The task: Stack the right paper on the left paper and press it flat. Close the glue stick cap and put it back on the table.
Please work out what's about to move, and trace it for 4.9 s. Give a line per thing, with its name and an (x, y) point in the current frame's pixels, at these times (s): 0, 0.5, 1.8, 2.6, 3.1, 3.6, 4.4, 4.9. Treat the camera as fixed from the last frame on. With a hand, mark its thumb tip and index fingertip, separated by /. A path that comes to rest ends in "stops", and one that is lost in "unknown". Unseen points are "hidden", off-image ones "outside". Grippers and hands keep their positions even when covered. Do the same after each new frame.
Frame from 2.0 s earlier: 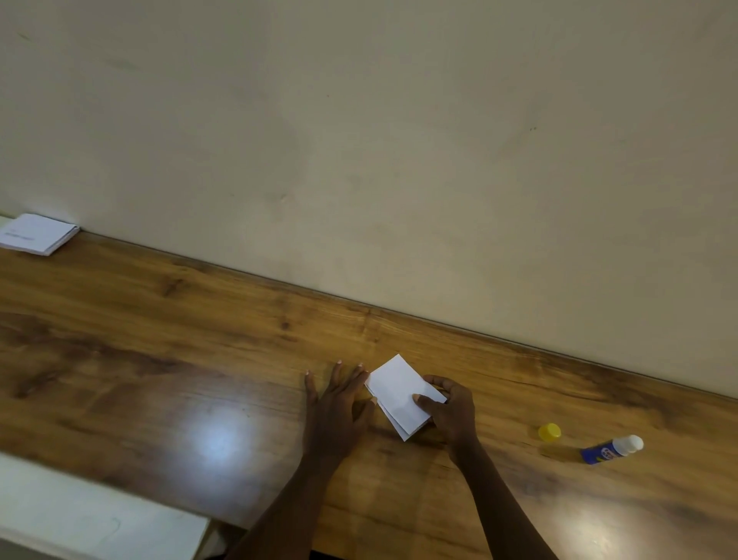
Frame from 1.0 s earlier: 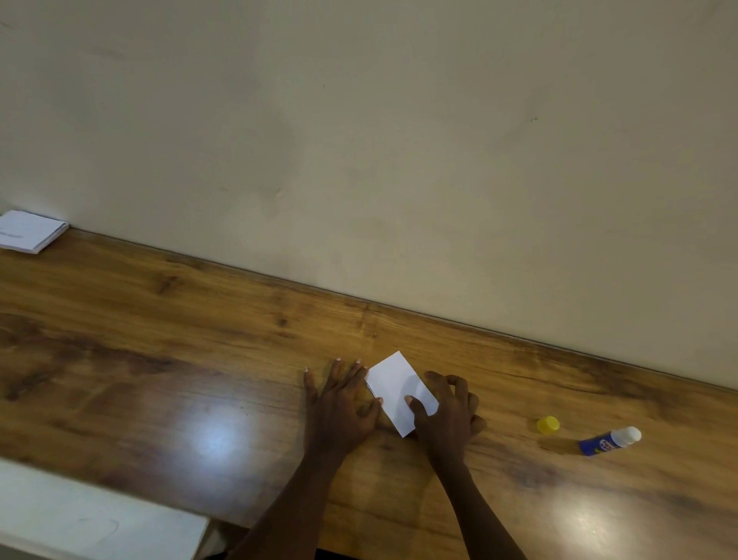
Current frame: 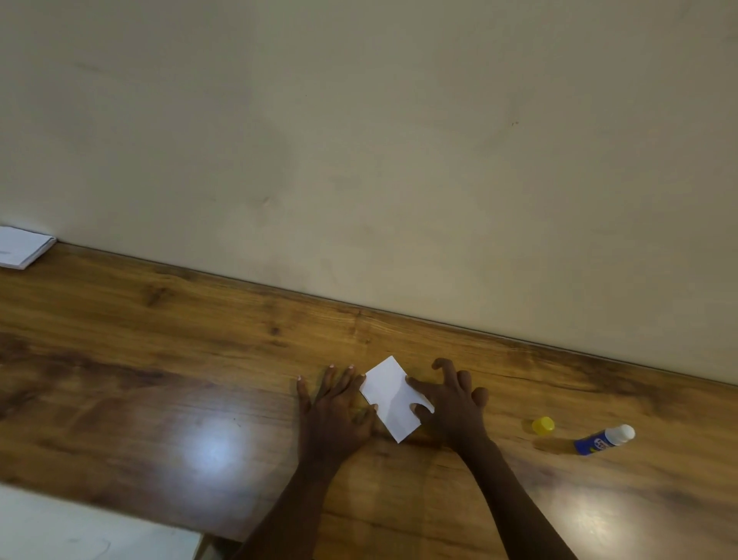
white paper sheet: (395, 398) (399, 397) (399, 397) (401, 398) (427, 401) (430, 387) stops
blue glue stick: (604, 440) (604, 440) (604, 440) (604, 440) (604, 440) (604, 440) (597, 435) (643, 370)
yellow glue stick cap: (543, 425) (543, 425) (543, 425) (543, 425) (543, 425) (543, 425) (543, 423) (574, 338)
left hand: (373, 400)/(359, 365) (377, 401)/(362, 365) (380, 401)/(364, 363) (374, 394)/(363, 361) (403, 386)/(409, 353) (420, 378)/(416, 345) (548, 431)/(545, 400) (586, 341)/(576, 320)
right hand: (411, 400)/(410, 370) (404, 457)/(395, 423) (432, 431)/(429, 399) (413, 449)/(404, 422) (406, 449)/(397, 437) (434, 436)/(421, 417) (585, 443)/(601, 428) (624, 363)/(624, 360)

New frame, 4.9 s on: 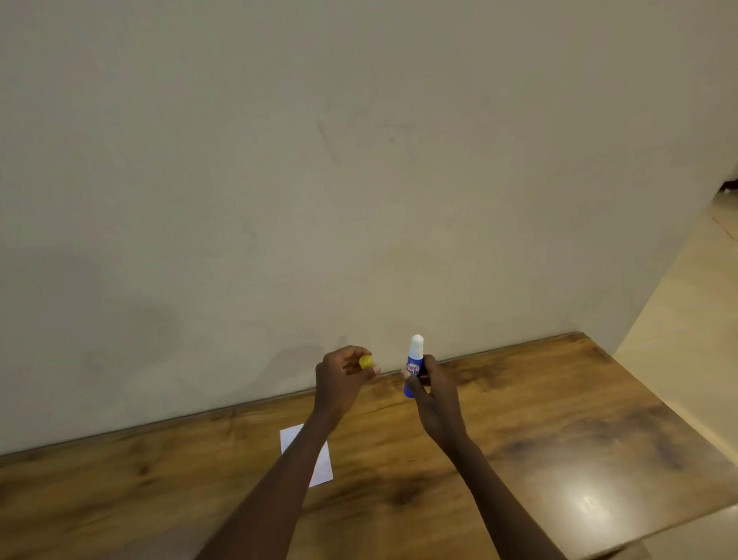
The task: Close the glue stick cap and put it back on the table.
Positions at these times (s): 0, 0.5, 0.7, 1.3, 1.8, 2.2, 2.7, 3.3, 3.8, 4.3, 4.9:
blue glue stick: (414, 365) (281, 242) (244, 227) (195, 195) (210, 198) (207, 188) (211, 179) (197, 192) (190, 191) (196, 192) (189, 188)
yellow glue stick cap: (367, 361) (312, 325) (283, 305) (126, 199) hidden hidden hidden hidden hidden hidden hidden
left hand: (374, 360)/(366, 347) (217, 227)/(233, 234) (214, 190)/(235, 210) (166, 164)/(196, 172) (177, 167)/(211, 177) (170, 160)/(201, 155) (175, 153)/(214, 145) (152, 161)/(190, 158) (148, 155)/(186, 151) (153, 158)/(193, 151) (147, 155)/(187, 148)
right hand: (399, 366)/(401, 363) (268, 240)/(274, 253) (225, 234)/(231, 235) (252, 209)/(189, 260) (219, 232)/(198, 237) (235, 217)/(207, 227) (231, 216)/(222, 217) (241, 203)/(195, 242) (230, 199)/(188, 231) (226, 209)/(199, 228) (203, 216)/(191, 222)

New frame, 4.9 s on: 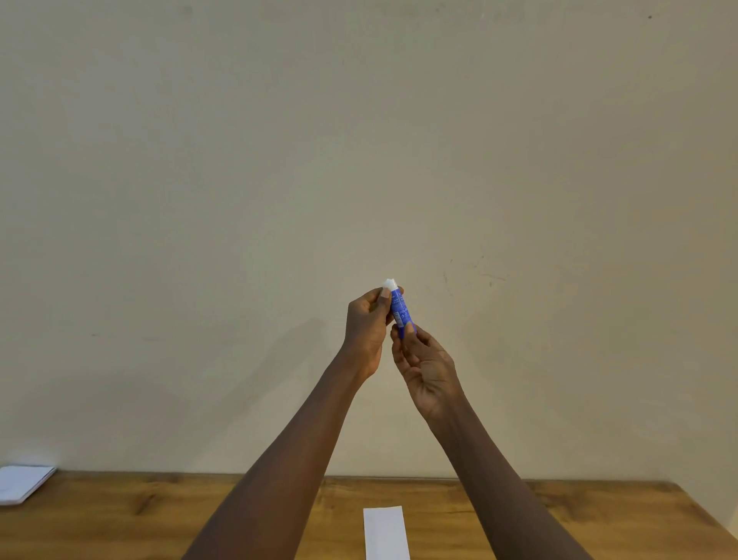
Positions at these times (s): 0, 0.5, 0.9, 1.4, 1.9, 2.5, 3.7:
blue glue stick: (399, 307) (399, 309) (396, 308) (396, 329) (393, 328) (389, 356) (490, 513)
yellow glue stick cap: hidden hidden hidden (369, 302) (370, 305) (371, 333) (492, 500)
left hand: (385, 290)/(399, 287) (385, 291)/(399, 288) (380, 294)/(396, 292) (363, 293)/(370, 278) (376, 303)/(390, 291) (380, 330)/(391, 318) (387, 513)/(369, 477)
right hand: (408, 323)/(399, 325) (421, 317)/(398, 330) (407, 326)/(404, 324) (408, 347)/(408, 343) (408, 343)/(411, 343) (402, 366)/(398, 372) (482, 522)/(489, 513)

